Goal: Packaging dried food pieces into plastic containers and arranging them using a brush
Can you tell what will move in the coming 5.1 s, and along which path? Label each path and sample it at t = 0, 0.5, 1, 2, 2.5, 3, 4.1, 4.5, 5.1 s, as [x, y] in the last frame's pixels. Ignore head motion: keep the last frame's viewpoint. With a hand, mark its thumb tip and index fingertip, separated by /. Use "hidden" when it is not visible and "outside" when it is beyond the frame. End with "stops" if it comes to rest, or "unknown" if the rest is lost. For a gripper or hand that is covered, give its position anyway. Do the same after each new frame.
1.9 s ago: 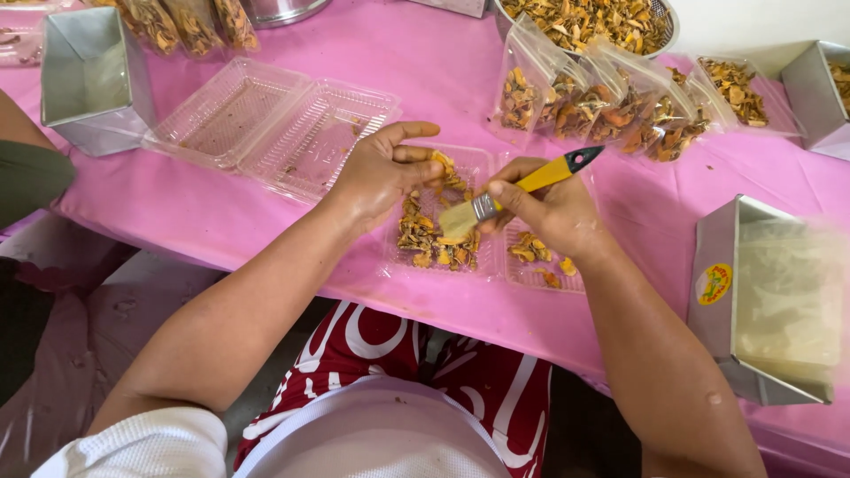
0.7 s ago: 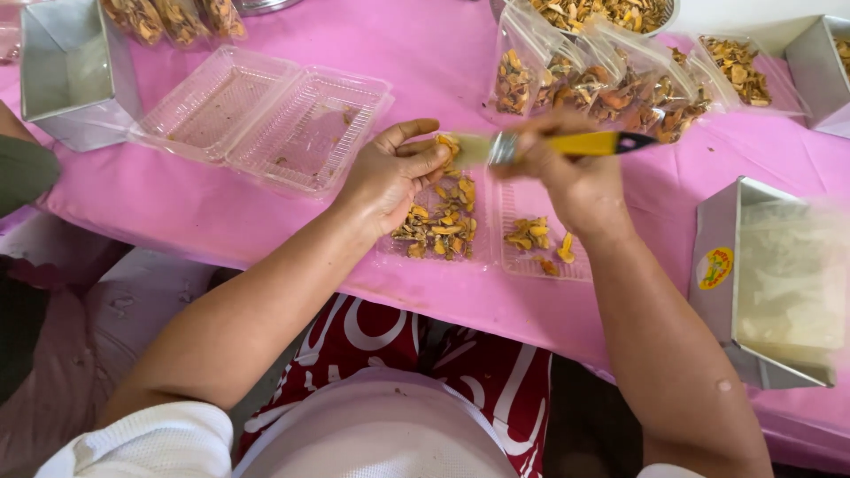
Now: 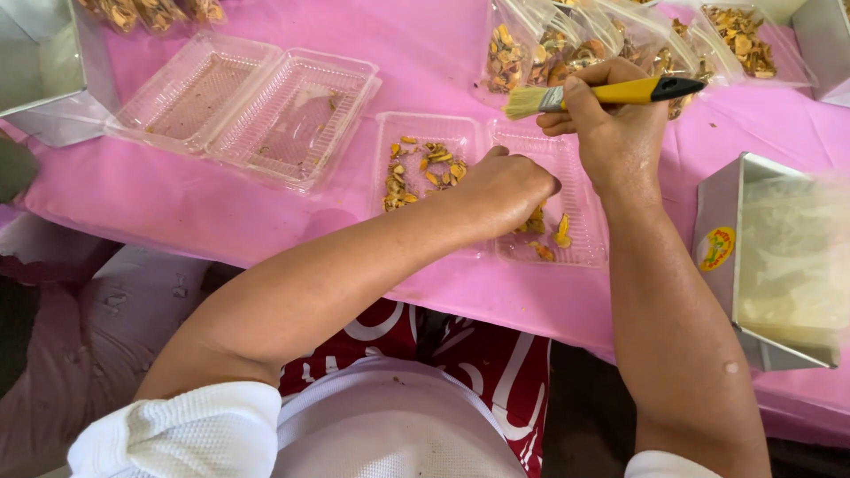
yellow-handled paintbrush: [603, 94] [586, 100] [576, 107] [570, 111] [552, 121] [563, 112] [523, 152] [572, 115] [541, 131]
bunch of dried yellow slices: hidden hidden hidden [431, 181] [433, 134] [440, 146] [430, 137] [442, 151] [439, 152]
left hand: [522, 207]/[525, 210] [436, 182]/[442, 178] [400, 212]/[412, 218] [431, 191]/[443, 179] [430, 136]/[430, 115] [438, 152]/[435, 122] [428, 140]/[420, 116] [444, 158]/[424, 98] [433, 169]/[433, 93]
right hand: [569, 77]/[571, 86] [555, 85]/[554, 95] [543, 92]/[546, 99] [534, 97]/[535, 102] [524, 106]/[511, 97] [533, 97]/[526, 90] [491, 153]/[481, 149] [527, 98]/[519, 90] [505, 128]/[504, 132]

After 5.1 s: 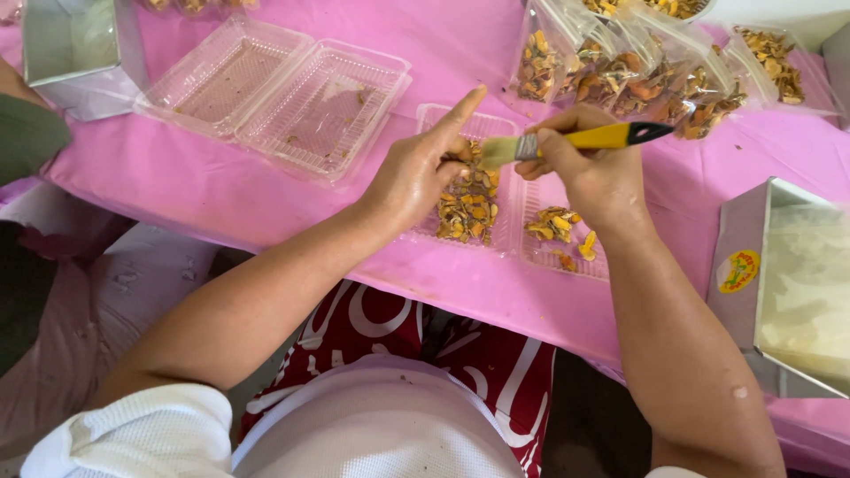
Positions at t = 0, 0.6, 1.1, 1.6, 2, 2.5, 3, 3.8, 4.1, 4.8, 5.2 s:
yellow-handled paintbrush: [575, 141] [639, 110] [638, 108] [621, 113] [609, 120] [573, 143] [580, 156] [614, 139] [614, 139] [586, 137] [577, 138]
bunch of dried yellow slices: [469, 154] [571, 203] hidden hidden hidden hidden hidden hidden hidden hidden hidden
bunch of dried yellow slices: hidden hidden hidden hidden [467, 182] [461, 150] [466, 138] [475, 146] [474, 153] [468, 160] [472, 153]
left hand: [460, 170]/[470, 94] [567, 200]/[600, 186] [509, 197]/[547, 192] [434, 210]/[455, 226] [471, 188]/[480, 174] [468, 160]/[467, 137] [461, 135]/[463, 127] [473, 149]/[477, 132] [471, 162]/[476, 141] [463, 167]/[475, 152] [464, 170]/[476, 157]
right hand: [539, 134]/[537, 139] [607, 93]/[610, 103] [603, 91]/[606, 99] [588, 99]/[591, 109] [570, 105]/[569, 107] [533, 130]/[521, 124] [542, 148]/[528, 147] [575, 124]/[569, 120] [573, 125]/[564, 121] [557, 119]/[550, 125] [537, 124]/[538, 138]

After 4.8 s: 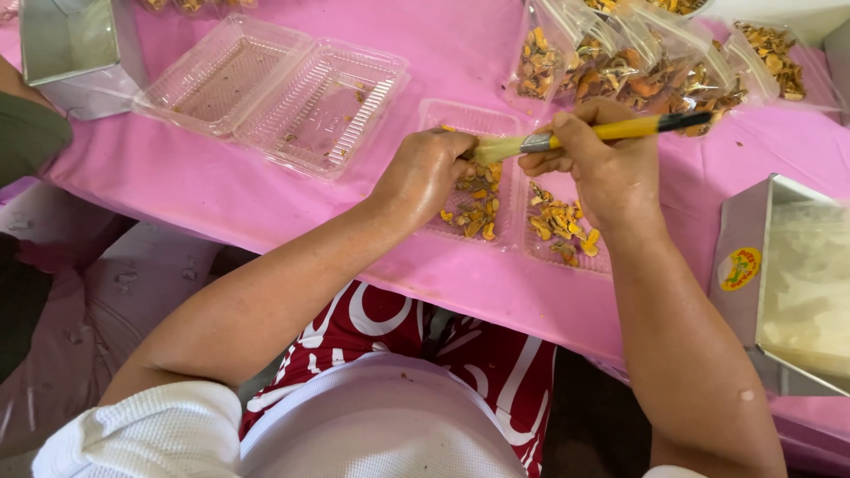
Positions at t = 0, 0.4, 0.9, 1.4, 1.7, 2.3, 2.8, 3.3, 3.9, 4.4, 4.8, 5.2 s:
yellow-handled paintbrush: [588, 135] [579, 136] [625, 112] [639, 109] [636, 109] [624, 116] [619, 117] [576, 142] [567, 152] [559, 174] [565, 161] [635, 121]
bunch of dried yellow slices: [470, 159] [473, 152] [503, 154] [581, 213] hidden hidden hidden hidden hidden hidden hidden hidden
left hand: [465, 166]/[477, 151] [466, 170]/[477, 156] [506, 168]/[510, 141] [540, 216]/[541, 220] [558, 229]/[563, 239] [427, 159]/[437, 176] [421, 167]/[431, 183] [475, 151]/[476, 122] [467, 167]/[474, 119] [464, 152]/[462, 100] [464, 151]/[465, 107] [479, 147]/[482, 105]
right hand: [558, 117]/[551, 123] [538, 122]/[540, 136] [592, 91]/[591, 104] [611, 83]/[614, 105] [607, 84]/[612, 108] [596, 88]/[599, 111] [588, 92]/[592, 113] [522, 128]/[525, 131] [527, 143]/[515, 128] [526, 169]/[516, 162] [531, 149]/[520, 142] [599, 103]/[597, 110]

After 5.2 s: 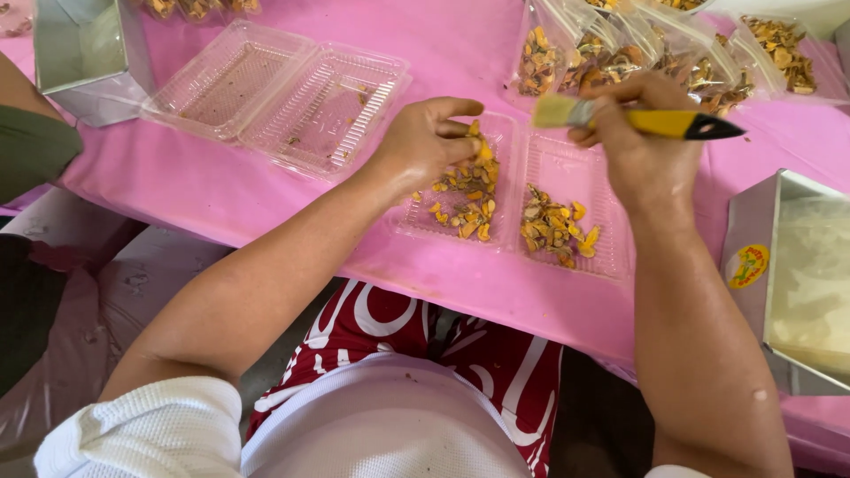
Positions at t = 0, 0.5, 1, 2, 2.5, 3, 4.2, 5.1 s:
yellow-handled paintbrush: [634, 119] [649, 111] [640, 115] [544, 148] [543, 147] [570, 136] [573, 146] [572, 152]
bunch of dried yellow slices: [478, 141] [563, 212] hidden hidden hidden hidden hidden hidden
bunch of dried yellow slices: hidden hidden hidden [493, 181] [483, 177] [473, 172] [471, 147] [474, 150]
left hand: [478, 149]/[481, 107] [545, 201]/[598, 182] [459, 153]/[494, 141] [493, 192]/[489, 181] [477, 226]/[489, 206] [479, 174]/[488, 171] [473, 146]/[474, 132] [482, 157]/[484, 137]
right hand: [597, 103]/[595, 109] [626, 88]/[621, 96] [614, 93]/[615, 102] [522, 143]/[530, 131] [524, 140]/[531, 130] [541, 125]/[539, 122] [538, 128]/[530, 123] [530, 139]/[518, 136]

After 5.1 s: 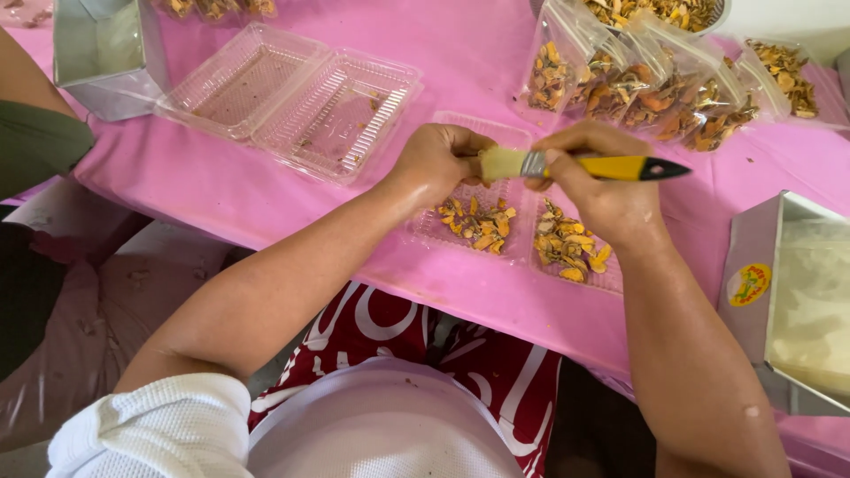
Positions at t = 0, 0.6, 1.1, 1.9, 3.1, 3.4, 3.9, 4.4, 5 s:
yellow-handled paintbrush: [582, 166] [654, 128] [578, 156] [579, 150] [574, 155] [587, 147] [596, 156] [575, 157] [593, 146]
bunch of dried yellow slices: [483, 159] [504, 159] hidden hidden hidden hidden hidden hidden hidden
bunch of dried yellow slices: hidden hidden hidden hidden [502, 222] [500, 202] [481, 161] [482, 165] [485, 166]
left hand: [492, 167]/[493, 147] [509, 160]/[515, 141] [602, 231]/[597, 240] [478, 225]/[474, 228] [489, 234]/[489, 231] [491, 220]/[501, 219] [484, 167]/[481, 151] stops
right hand: [541, 152]/[529, 148] [632, 102]/[630, 112] [540, 163]/[546, 132] [541, 153]/[549, 124] [545, 150]/[547, 130] [553, 143]/[559, 118] [559, 153]/[550, 143] [547, 159]/[538, 146] [561, 138]/[554, 124]

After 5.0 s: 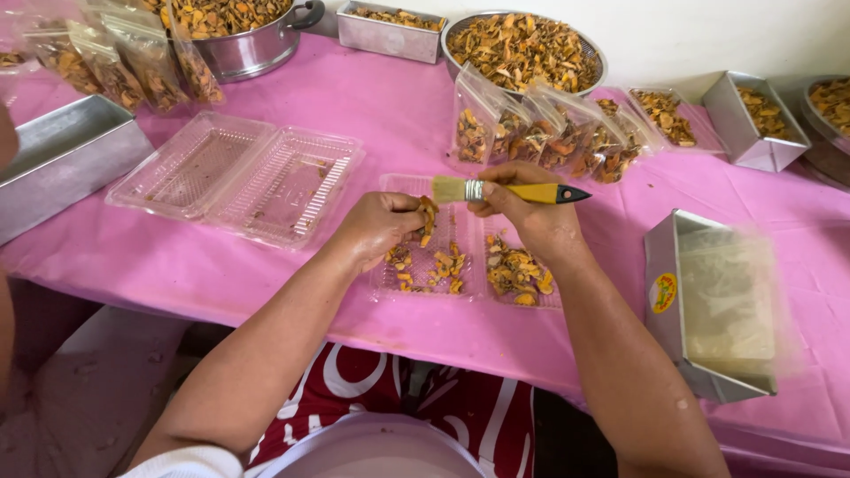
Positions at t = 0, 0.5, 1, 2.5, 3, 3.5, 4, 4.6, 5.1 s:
yellow-handled paintbrush: [509, 193] [501, 211] [511, 203] [565, 164] [494, 200] stops
bunch of dried yellow slices: [426, 218] [425, 213] [430, 221] [527, 266] hidden hidden hidden hidden hidden
left hand: [428, 220]/[425, 207] [424, 214]/[419, 200] [432, 221]/[437, 208] [504, 287]/[502, 281] [433, 254]/[446, 255] [456, 273]/[468, 262] [470, 294]/[475, 279] [451, 272]/[469, 277] [443, 296]/[467, 282]
right hand: [482, 189]/[475, 178] [478, 214]/[470, 208] [486, 204]/[480, 198] [538, 154]/[540, 155] [479, 199]/[474, 188] stops

